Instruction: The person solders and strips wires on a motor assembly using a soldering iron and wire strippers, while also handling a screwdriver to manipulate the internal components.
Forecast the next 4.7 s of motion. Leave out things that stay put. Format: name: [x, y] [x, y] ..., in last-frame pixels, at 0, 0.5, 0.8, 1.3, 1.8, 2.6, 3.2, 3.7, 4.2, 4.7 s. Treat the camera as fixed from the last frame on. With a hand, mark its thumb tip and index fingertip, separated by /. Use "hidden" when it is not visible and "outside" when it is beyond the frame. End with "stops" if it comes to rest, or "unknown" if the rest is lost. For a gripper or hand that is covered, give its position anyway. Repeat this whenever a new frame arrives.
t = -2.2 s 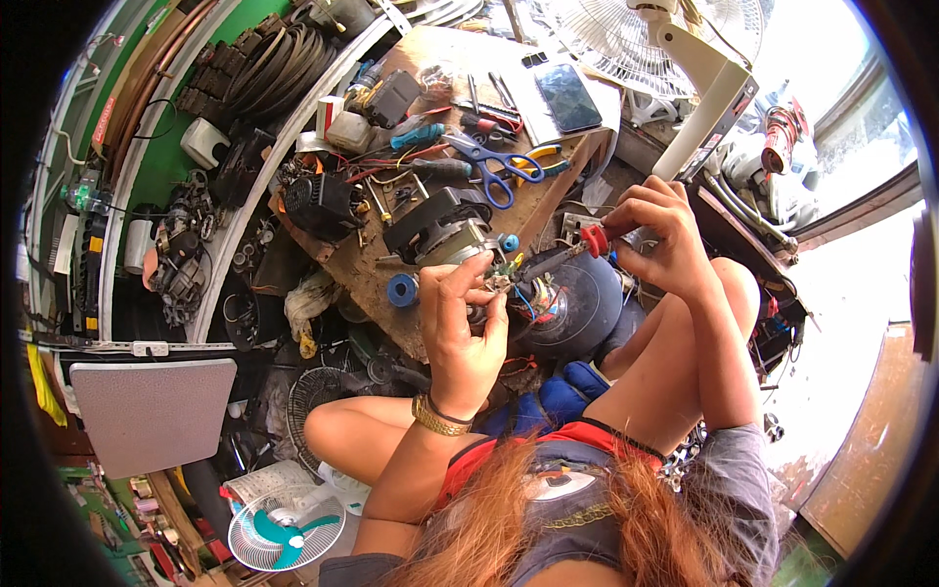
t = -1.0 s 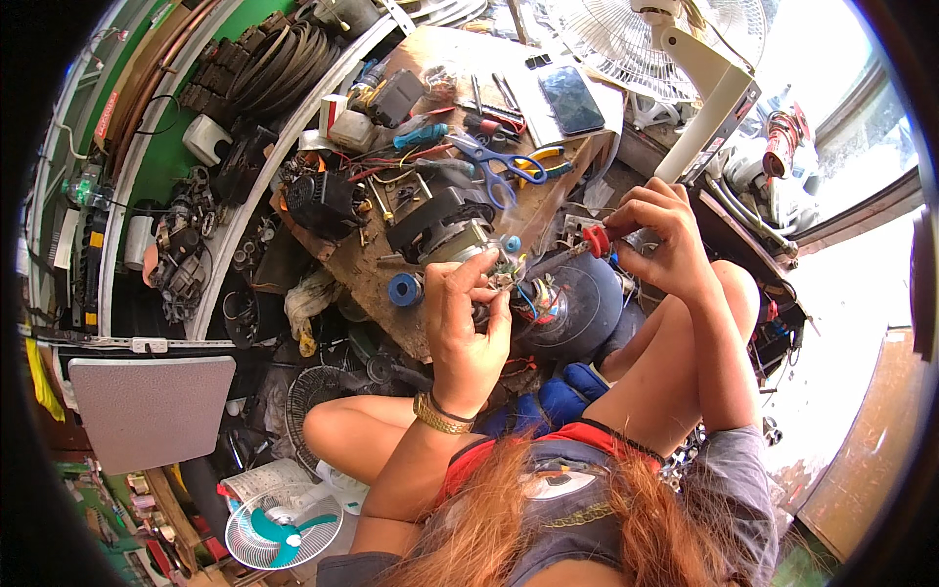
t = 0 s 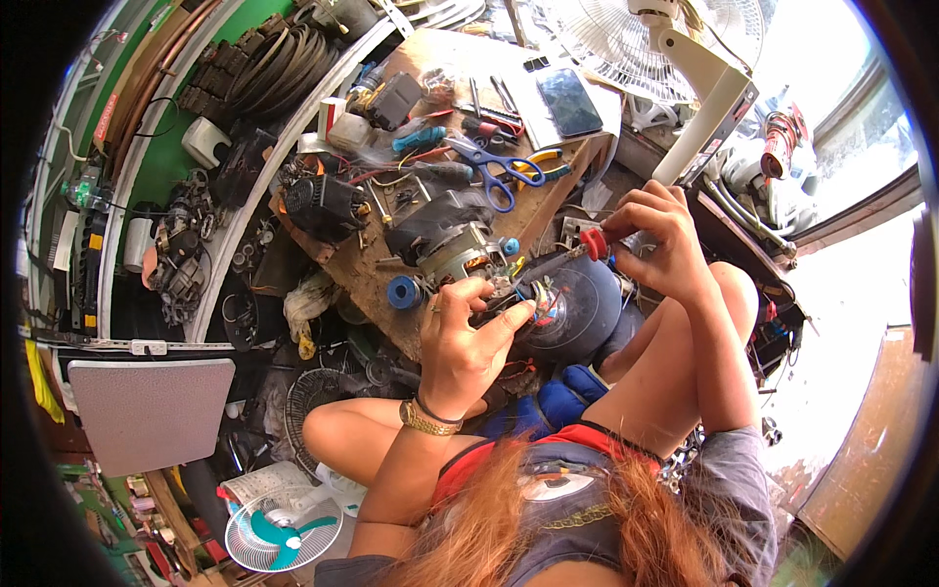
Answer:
red-handled soldering iron: [593, 242] [591, 241] [590, 240] [594, 236] [592, 233] [579, 222] [556, 222] [564, 225] [612, 123] [542, 88]
small green rotary fan switch: [496, 296] [494, 295] [495, 287] [495, 283] [494, 280] [491, 281] [487, 282] [492, 282] [493, 283] [483, 275]
left hand: [507, 324]/[531, 302] [510, 313]/[533, 302] [511, 309]/[526, 295] [511, 310]/[524, 293] [511, 309]/[523, 290] [509, 301]/[527, 290] [512, 305]/[529, 288] [515, 303]/[529, 289] [519, 307]/[531, 288] [492, 311]/[495, 286]
right hand: [619, 252]/[613, 233] [618, 251]/[613, 234] [617, 249]/[611, 232] [622, 244]/[614, 226] [626, 242]/[612, 222] [633, 223]/[605, 204] [602, 223]/[591, 209] [621, 218]/[595, 206] [651, 145]/[643, 116] [570, 121]/[564, 98]

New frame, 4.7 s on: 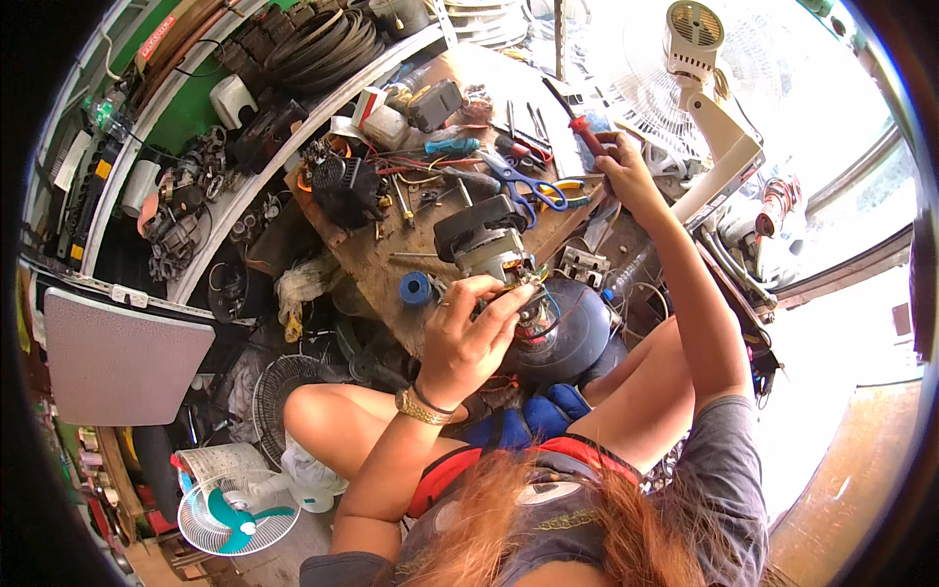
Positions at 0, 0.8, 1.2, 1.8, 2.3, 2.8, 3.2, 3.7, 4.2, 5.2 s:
red-handled soldering iron: [580, 125] [546, 86] [513, 85] [530, 87] [514, 94] stops
small green rotary fan switch: [522, 276] [529, 287] [529, 287] [529, 287] [529, 287] [529, 287] [540, 308] [474, 352] [460, 355] [409, 354]
bundle of colored motor wires: hidden hidden hidden hidden [526, 308] [540, 323] [536, 324] [497, 325] [477, 339] [476, 361]
left hand: [511, 315]/[526, 289] [505, 321]/[507, 311] [439, 329]/[434, 308] [431, 315]/[428, 290] [449, 314]/[449, 291] [453, 297]/[445, 293] [426, 268]/[421, 264] [512, 339]/[513, 275] [503, 361]/[515, 311] [480, 344]/[494, 304]
right hand: [596, 158]/[593, 137] [553, 108]/[559, 96] [522, 98]/[526, 96] [534, 101]/[544, 86] [627, 195]/[620, 174] [589, 301]/[578, 293] [579, 295]/[572, 294] [550, 331]/[546, 324] [522, 356]/[532, 345] [500, 341]/[480, 321]

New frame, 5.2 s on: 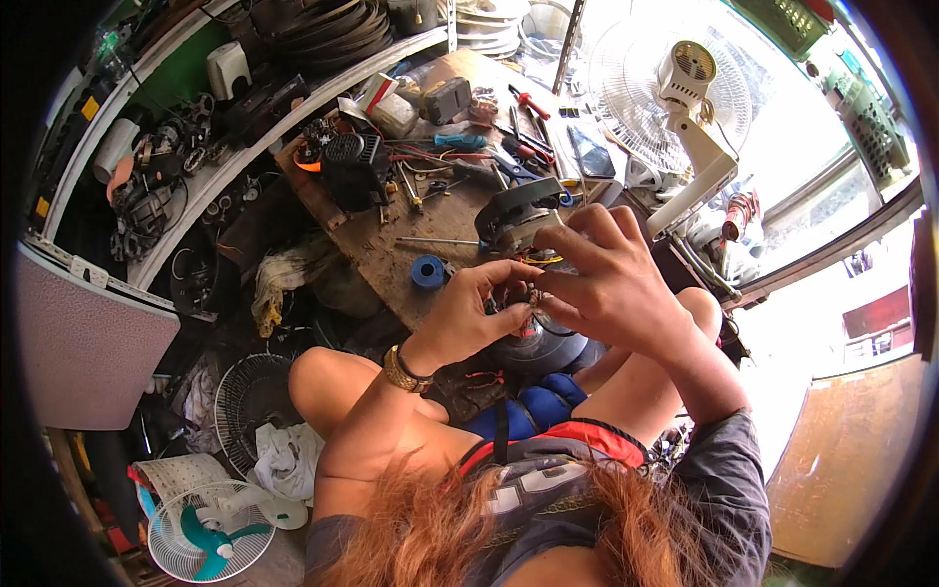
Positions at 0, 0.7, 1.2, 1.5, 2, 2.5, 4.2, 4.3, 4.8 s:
small green rotary fan switch: [525, 295] [520, 295] [522, 306] [523, 307] [511, 306] [511, 317] [510, 303] [506, 301] [496, 305]
bundle of colored motor wires: [546, 320] [545, 319] [539, 324] [542, 325] [537, 331] [532, 336] [534, 324] [533, 323] [522, 325]
left hand: [531, 312]/[541, 275] [523, 307]/[538, 272] [521, 312]/[538, 284] [519, 314]/[535, 283] [519, 321]/[535, 299] [509, 314]/[531, 298] [516, 308]/[516, 285] [522, 311]/[518, 285] [499, 323]/[491, 288]
right hand: [558, 304]/[544, 284] [550, 297]/[546, 283] [557, 310]/[551, 297] [553, 300]/[542, 284] [560, 324]/[550, 309] [559, 331]/[542, 310] [532, 289]/[531, 281] [535, 285]/[535, 278] [611, 275]/[605, 276]

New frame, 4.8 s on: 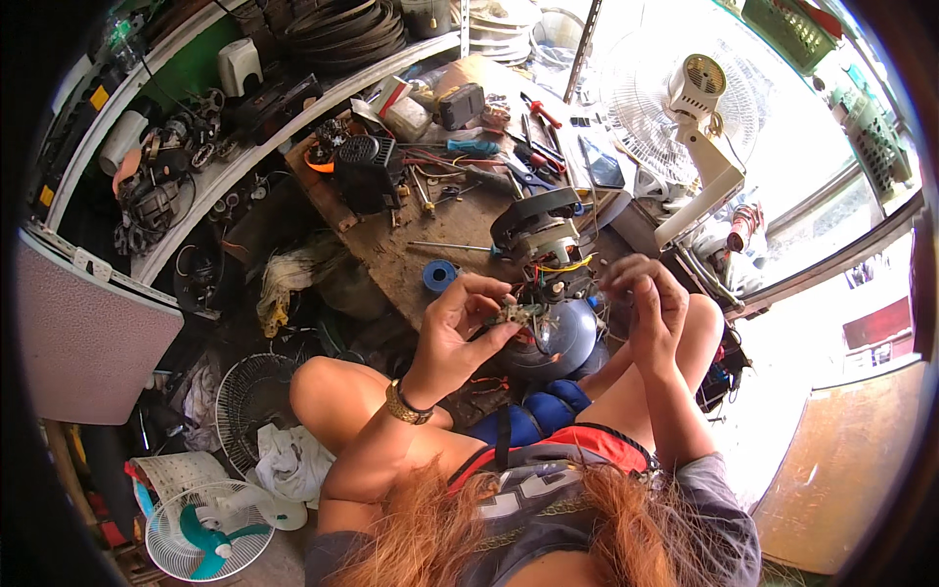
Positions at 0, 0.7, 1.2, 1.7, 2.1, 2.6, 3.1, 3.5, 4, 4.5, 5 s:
small green rotary fan switch: [516, 313] [498, 300] [484, 316] [479, 330] [476, 336] [470, 332] [486, 358] [530, 365] [525, 383] [515, 381] [515, 381]
bundle of colored motor wires: [538, 332] [519, 313] [512, 320] [506, 315] [505, 315] [511, 318] [550, 309] [566, 334] [541, 335] [496, 291] [480, 292]
left hand: [514, 330]/[507, 295] [485, 310]/[483, 272] [475, 330]/[477, 288] [471, 340]/[477, 308] [467, 346]/[471, 318] [464, 342]/[470, 316] [473, 367]/[494, 347] [541, 336]/[565, 311] [536, 347]/[566, 260] [467, 289]/[463, 299] [443, 280]/[444, 292]
right hand: [625, 284]/[618, 286] [602, 279]/[599, 268] [539, 336]/[534, 320] [515, 294]/[527, 282] [514, 300]/[526, 284] [532, 299]/[532, 309] [559, 349]/[564, 340] [581, 363]/[554, 314] [577, 314]/[569, 298] [586, 241]/[579, 229] [522, 321]/[542, 294]

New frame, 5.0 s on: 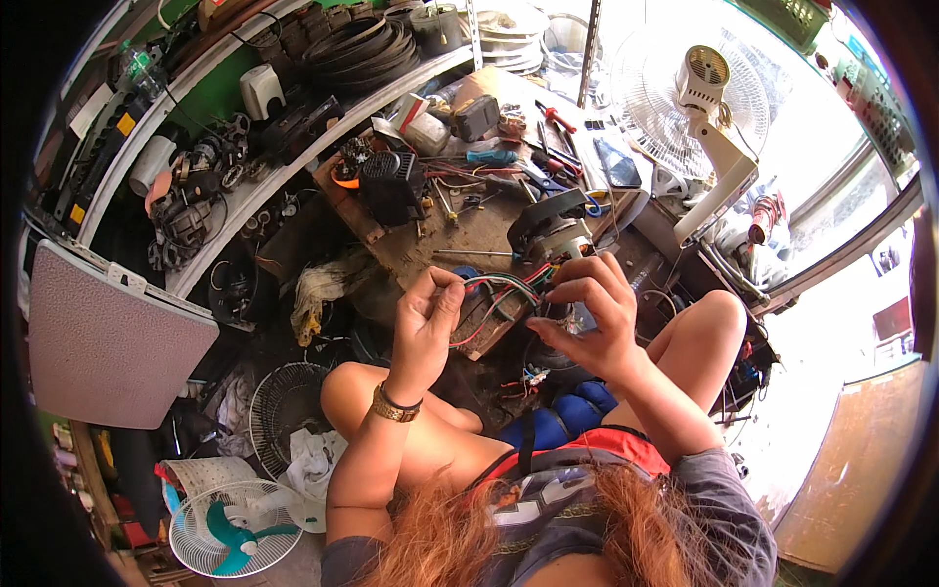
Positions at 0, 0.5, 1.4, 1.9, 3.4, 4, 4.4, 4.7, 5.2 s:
small green rotary fan switch: [533, 377] [533, 377] [533, 377] [533, 377] [532, 379] [549, 331] [550, 317] stops
bundle of colored motor wires: [496, 292] [492, 340] [497, 340] [494, 334] [512, 331] [543, 367] [546, 353] [541, 347] [547, 342]
left hand: [460, 282]/[462, 293] [503, 315]/[504, 304] [495, 312]/[496, 320] [507, 327]/[499, 326] [510, 377]/[509, 376] [543, 346]/[543, 342] [542, 328]/[540, 327] [539, 324]/[537, 322] [541, 310]/[535, 302]
right hand: [537, 319]/[553, 291] [520, 314]/[517, 303] [520, 325]/[519, 310] [519, 330]/[516, 316] [541, 385]/[551, 352] [552, 310]/[555, 295] [569, 316]/[563, 300] [567, 319]/[559, 309] [569, 322]/[569, 313]

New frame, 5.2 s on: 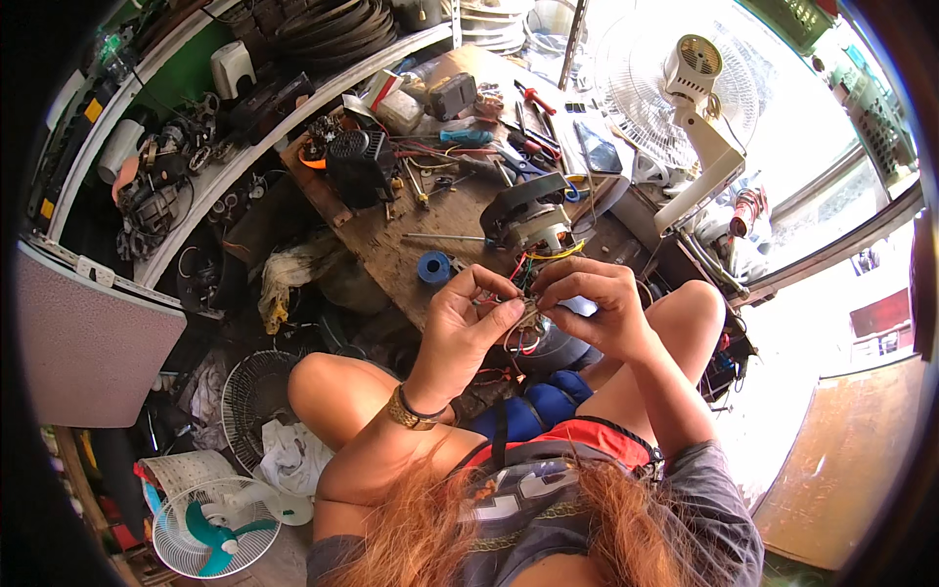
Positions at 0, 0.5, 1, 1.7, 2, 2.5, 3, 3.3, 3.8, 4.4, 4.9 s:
small green rotary fan switch: [527, 307] [534, 300] [535, 295] [509, 287] [516, 288] [520, 296] [518, 290] [522, 299] [510, 285] [520, 294] [512, 289]
bundle of colored motor wires: [522, 336] [529, 331] [530, 277] [529, 306] [528, 308] [526, 278] [526, 309] stops
left hand: [516, 302]/[509, 294] [533, 308]/[522, 291] [545, 308]/[533, 304] [511, 297]/[492, 301] [520, 302]/[499, 301] [522, 311]/[514, 319] [515, 307]/[508, 306] [521, 320]/[521, 322] [515, 299]/[493, 300] [521, 308]/[512, 313] [520, 304]/[495, 306]
right hand: [545, 315]/[546, 306] [556, 314]/[554, 306] [556, 306]/[562, 296] [539, 312]/[550, 282] [538, 302]/[544, 287] [539, 291]/[537, 309] [542, 304]/[543, 291] [537, 304]/[539, 300] [536, 302]/[544, 282] [533, 294]/[534, 294] [538, 302]/[543, 290]

